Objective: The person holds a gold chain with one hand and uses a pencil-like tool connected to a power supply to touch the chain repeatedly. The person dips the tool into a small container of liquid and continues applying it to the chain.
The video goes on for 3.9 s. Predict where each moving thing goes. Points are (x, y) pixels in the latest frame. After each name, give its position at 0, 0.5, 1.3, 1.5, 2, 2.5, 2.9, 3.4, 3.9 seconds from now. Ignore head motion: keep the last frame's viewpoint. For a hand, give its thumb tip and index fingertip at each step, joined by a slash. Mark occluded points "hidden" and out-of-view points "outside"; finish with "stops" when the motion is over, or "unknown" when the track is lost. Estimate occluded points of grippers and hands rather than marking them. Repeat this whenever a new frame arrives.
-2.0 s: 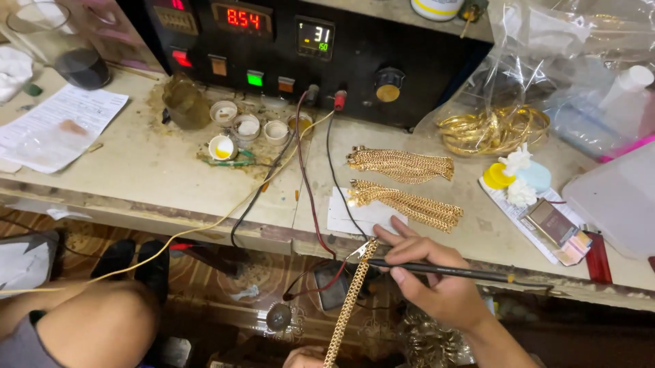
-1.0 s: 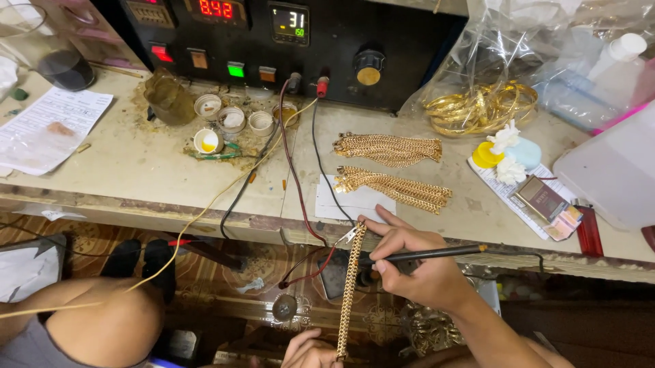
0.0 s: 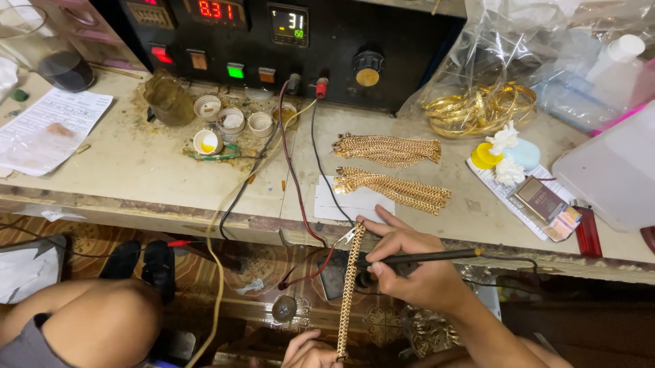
right hand: (373, 265)/(372, 266) (381, 257)/(379, 258) (379, 257)/(378, 258) (380, 257)/(378, 259) (376, 260)/(377, 258) (375, 259)/(375, 261) (381, 251)/(378, 249) stops

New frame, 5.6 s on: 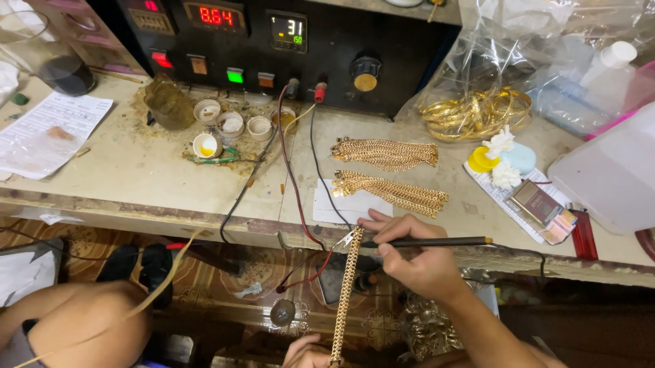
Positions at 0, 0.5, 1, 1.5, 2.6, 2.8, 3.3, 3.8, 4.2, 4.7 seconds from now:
left hand: (341, 359)/(344, 365) (334, 353)/outside (338, 359)/outside (338, 356)/outside (336, 359)/(341, 363) (336, 358)/outside (335, 355)/outside (114, 177)/(117, 173) (206, 152)/(194, 169) (213, 148)/(197, 158)

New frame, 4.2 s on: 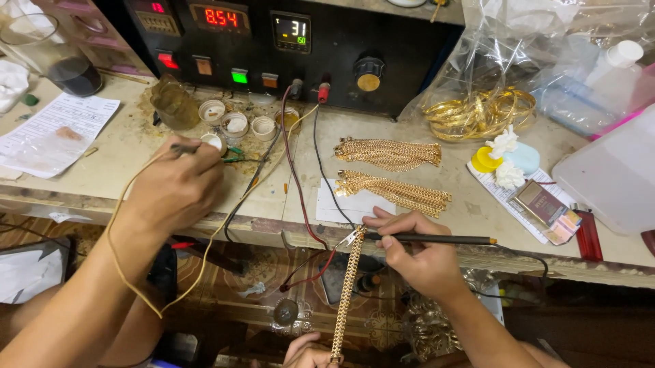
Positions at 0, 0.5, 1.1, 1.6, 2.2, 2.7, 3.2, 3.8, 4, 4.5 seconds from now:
black pen-shaped plating tool with wire: (431, 238) (431, 238) (427, 239) (561, 192) (388, 273) (378, 266) (365, 325) (364, 349) (374, 320) (393, 260)
gold chain bracelet: (346, 293) (346, 293) (344, 294) (343, 289) (346, 288) (348, 291) (348, 283) (348, 285) (343, 293) (302, 273)
crumpled white tissue wad: (510, 176) (510, 176) (510, 176) (510, 176) (358, 246) (348, 240) (347, 298) (334, 347) (390, 255) (555, 143)
left hand: (210, 151)/(198, 167) (218, 147)/(201, 156) (200, 135)/(197, 154) (225, 165)/(213, 172) (230, 161)/(214, 184) (230, 161)/(211, 184) (234, 164)/(212, 185) (232, 163)/(212, 187) (231, 164)/(214, 183) (54, 144)/(40, 166)
right hand: (382, 238)/(378, 235) (383, 238)/(378, 234) (377, 239)/(374, 235) (530, 181)/(529, 167) (368, 261)/(372, 253) (367, 250)/(359, 239) (350, 322)/(344, 312) outside/(338, 353) (429, 273)/(419, 264) (362, 243)/(350, 227)

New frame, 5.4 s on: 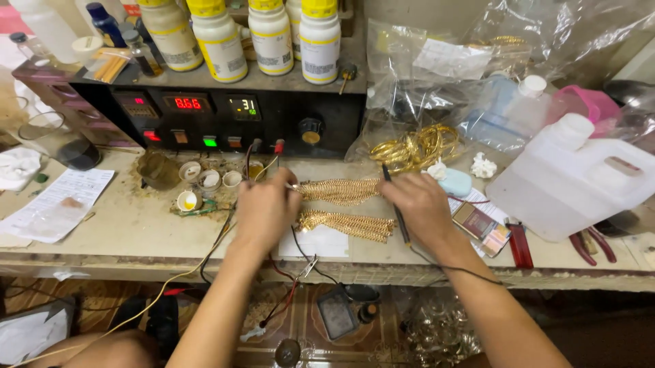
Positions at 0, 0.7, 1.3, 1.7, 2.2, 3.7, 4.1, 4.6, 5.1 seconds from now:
black pen-shaped plating tool with wire: (396, 206) (413, 237) (346, 217) (359, 286) (348, 278) (201, 176) (211, 159) (366, 299) (395, 367)
gold chain bracelet: hidden hidden hidden (308, 310) (304, 296) (361, 303) (348, 303) (322, 311) (324, 319)
left hand: (294, 195)/(293, 187) (305, 233)/(303, 225) (300, 224)/(306, 198) (304, 321)/(316, 301) (300, 336)/(304, 312) outside (31, 358)/(30, 354) outside outside
right hand: (387, 192)/(378, 187) (397, 227)/(384, 222) (325, 199)/(311, 195) (326, 273)/(317, 269) (318, 264)/(312, 261) (183, 193)/(188, 191) (191, 175)/(192, 172) (364, 310)/(356, 299) outside

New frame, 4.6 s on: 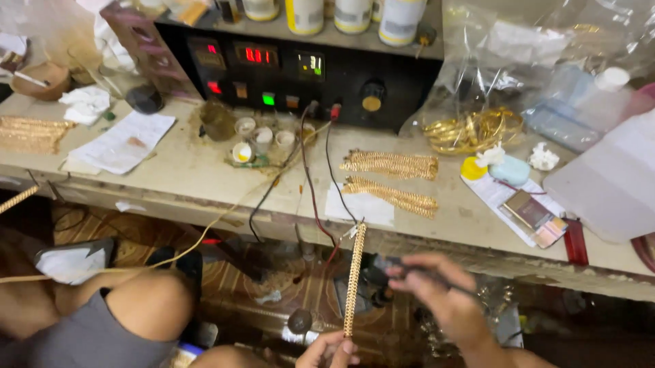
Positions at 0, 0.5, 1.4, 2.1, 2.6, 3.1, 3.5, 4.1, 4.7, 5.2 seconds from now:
black pen-shaped plating tool with wire: (411, 269) (432, 338) (437, 337) (438, 335) (436, 337) (435, 336) (433, 337) (433, 328) stops
left hand: (350, 342)/(350, 337) (368, 354)/(368, 341) (374, 357)/(373, 342) (373, 357)/(373, 342) (373, 358)/(373, 344) (373, 357)/(374, 344) (372, 359)/(372, 343) (371, 359)/(362, 330) stops
right hand: (409, 278)/(400, 268) (390, 344)/(394, 340) (393, 342)/(397, 339) (396, 340)/(399, 339) (395, 342)/(398, 340) (394, 341)/(396, 339) (394, 341)/(396, 339) (392, 330)/(393, 330) stops

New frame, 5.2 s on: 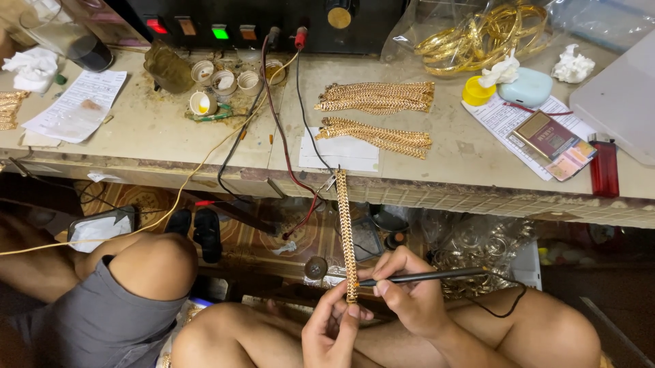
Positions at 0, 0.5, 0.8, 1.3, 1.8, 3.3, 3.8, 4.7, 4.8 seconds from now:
black pen-shaped plating tool with wire: (422, 276) (421, 277) (421, 278) (422, 274) (418, 264) (420, 266) (420, 266) (420, 256) (420, 255)
left hand: (357, 306)/(351, 280) (358, 307)/(352, 279) (358, 307)/(351, 279) (357, 306)/(352, 278) (356, 302)/(350, 269) (359, 303)/(352, 267) (359, 303)/(352, 267) (359, 301)/(349, 256) (359, 301)/(350, 256)
right hand: (379, 281)/(381, 279) (376, 282)/(379, 281) (375, 282)/(379, 282) (377, 276)/(380, 277) (373, 268)/(376, 268) (375, 269)/(378, 270) (375, 269)/(378, 270) (375, 257)/(377, 259) (376, 257)/(378, 259)

